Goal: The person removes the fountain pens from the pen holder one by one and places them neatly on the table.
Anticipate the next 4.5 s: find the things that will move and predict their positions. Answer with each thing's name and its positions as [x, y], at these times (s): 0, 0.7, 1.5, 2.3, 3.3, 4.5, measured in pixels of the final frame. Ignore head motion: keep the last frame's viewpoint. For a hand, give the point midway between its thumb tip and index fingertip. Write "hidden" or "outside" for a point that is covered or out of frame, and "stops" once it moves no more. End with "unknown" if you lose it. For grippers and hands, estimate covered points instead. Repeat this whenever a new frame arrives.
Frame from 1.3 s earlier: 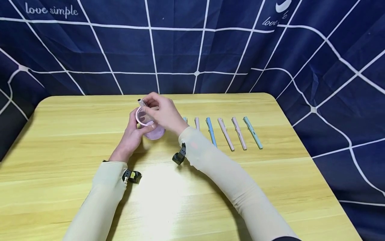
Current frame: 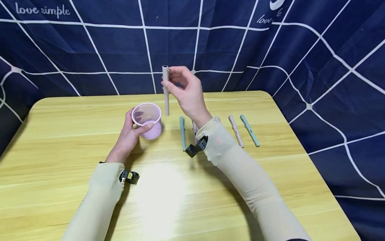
light gray fountain pen: [166, 91] [182, 98] [194, 106] [204, 111] [220, 116] [243, 114]
right hand: [169, 77] [186, 84] [199, 91] [209, 96] [224, 101] [250, 99]

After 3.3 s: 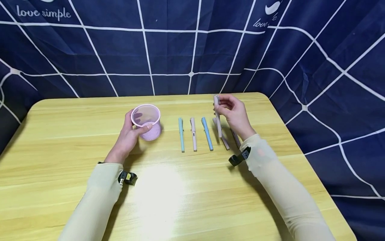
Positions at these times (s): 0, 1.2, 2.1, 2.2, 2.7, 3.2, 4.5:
light gray fountain pen: [218, 117] [240, 115] [252, 119] [254, 119] [259, 122] [258, 125] [257, 129]
right hand: [222, 102] [247, 100] [257, 104] [258, 104] [263, 107] [262, 113] [259, 120]

